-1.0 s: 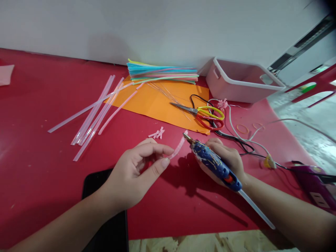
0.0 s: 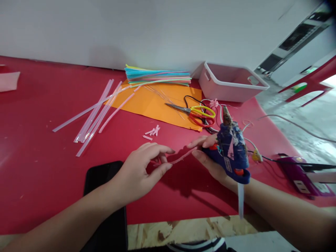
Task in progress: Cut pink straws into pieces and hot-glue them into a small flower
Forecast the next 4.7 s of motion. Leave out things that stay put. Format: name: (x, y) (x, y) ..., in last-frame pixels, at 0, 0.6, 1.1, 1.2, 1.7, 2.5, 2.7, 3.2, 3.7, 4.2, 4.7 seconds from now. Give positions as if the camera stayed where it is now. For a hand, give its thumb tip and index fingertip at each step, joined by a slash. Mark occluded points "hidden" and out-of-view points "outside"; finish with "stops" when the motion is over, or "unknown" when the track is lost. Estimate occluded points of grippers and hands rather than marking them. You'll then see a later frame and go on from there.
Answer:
blue hot glue gun: (232, 148) (241, 143) (247, 142) (238, 146) (198, 165) (200, 165) (200, 165) (201, 164) (201, 164) (202, 163) (204, 160)
short pink straw strip: (183, 156) (184, 154) (177, 142) (171, 135) (174, 133) (174, 133) (174, 134) stops
left hand: (167, 163)/(172, 154) (167, 160)/(171, 158) (168, 152)/(170, 153) (166, 147)/(166, 147) (165, 147)/(167, 146) (163, 148)/(166, 148) (163, 148)/(167, 148) (163, 149)/(168, 149) (163, 149)/(169, 148) stops
right hand: (192, 150)/(203, 148) (200, 142)/(211, 143) (205, 143)/(209, 142) unknown

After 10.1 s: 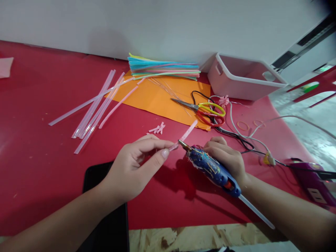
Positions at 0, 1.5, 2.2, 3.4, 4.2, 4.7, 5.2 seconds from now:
blue hot glue gun: (213, 169) (213, 168) (214, 168) (215, 174) (217, 165) (215, 160) (213, 155)
short pink straw strip: (184, 137) (183, 137) (182, 139) (190, 139) (185, 142) (187, 144) (188, 144)
left hand: (168, 150)/(177, 150) (167, 151)/(177, 149) (168, 151)/(178, 150) (170, 154)/(180, 153) (169, 154)/(179, 154) (169, 158)/(182, 157) (169, 158)/(181, 157)
right hand: (202, 161)/(199, 161) (200, 160)/(199, 160) (200, 158)/(200, 160) (204, 165)/(198, 162) (201, 156)/(203, 160) (200, 155)/(204, 159) (198, 154)/(203, 154)

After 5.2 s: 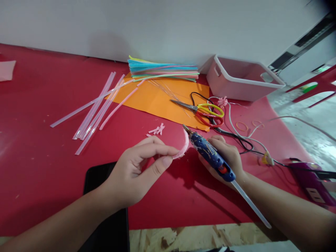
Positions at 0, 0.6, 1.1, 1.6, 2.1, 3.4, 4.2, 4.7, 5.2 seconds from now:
blue hot glue gun: (212, 155) (193, 160) (194, 158) (194, 158) (194, 158) (194, 158) (202, 152) (212, 167) (215, 163)
short pink straw strip: (186, 145) (178, 129) (194, 157) (196, 166) (188, 170) (189, 164) (170, 125) (184, 135) (182, 137)
left hand: (168, 159)/(180, 157) (161, 144)/(168, 143) (168, 166)/(183, 164) (174, 169)/(182, 170) (164, 162)/(177, 168) (174, 161)/(182, 163) (159, 139)/(161, 138) (166, 147)/(177, 144) (167, 148)/(178, 145)
right hand: (197, 154)/(202, 155) (209, 154)/(189, 147) (192, 166)/(198, 158) (191, 168)/(190, 170) (199, 167)/(197, 169) (199, 165)/(198, 165) (207, 156)/(200, 149) (207, 161)/(200, 156) (208, 159)/(203, 153)

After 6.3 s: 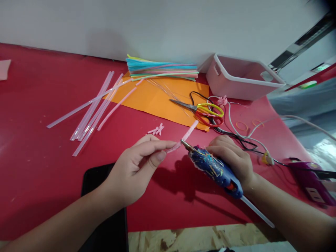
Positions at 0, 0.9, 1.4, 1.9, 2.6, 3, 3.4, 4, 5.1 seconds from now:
blue hot glue gun: (216, 171) (217, 170) (218, 167) (210, 176) (210, 175) (213, 174) (214, 172) (215, 171) (200, 140)
left hand: (166, 153)/(179, 145) (165, 154)/(182, 147) (164, 153)/(180, 147) (168, 152)/(173, 150) (167, 152)/(172, 154) (168, 151)/(174, 153) (167, 150)/(174, 153) (167, 151)/(173, 153) (161, 147)/(168, 149)
right hand: (208, 161)/(201, 157) (210, 158)/(203, 156) (210, 155)/(205, 155) (204, 166)/(198, 161) (204, 166)/(198, 160) (206, 165)/(201, 160) (208, 162)/(201, 159) (209, 159)/(201, 158) (207, 150)/(199, 137)

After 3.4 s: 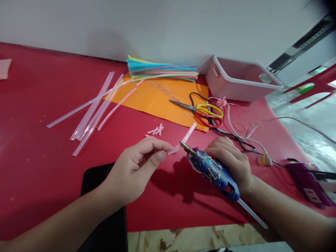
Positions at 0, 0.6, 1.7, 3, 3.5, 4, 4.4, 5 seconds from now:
blue hot glue gun: (213, 172) (214, 171) (200, 141) (185, 150) (189, 151) (227, 158) (221, 163) (219, 167)
short pink straw strip: (184, 140) (183, 141) (186, 139) (177, 166) (170, 164) (167, 161) (168, 159) (168, 158)
left hand: (167, 150)/(174, 153) (167, 150)/(173, 153) (161, 147)/(168, 149) (186, 168)/(176, 170) (177, 158)/(177, 158) (175, 155)/(166, 156) (176, 157)/(171, 160) (175, 157)/(172, 160)
right hand: (208, 163)/(200, 159) (208, 159)/(201, 158) (206, 150)/(198, 138) (186, 177)/(186, 171) (210, 156)/(192, 144) (209, 156)/(206, 149) (207, 163)/(203, 154) (208, 167)/(203, 157)

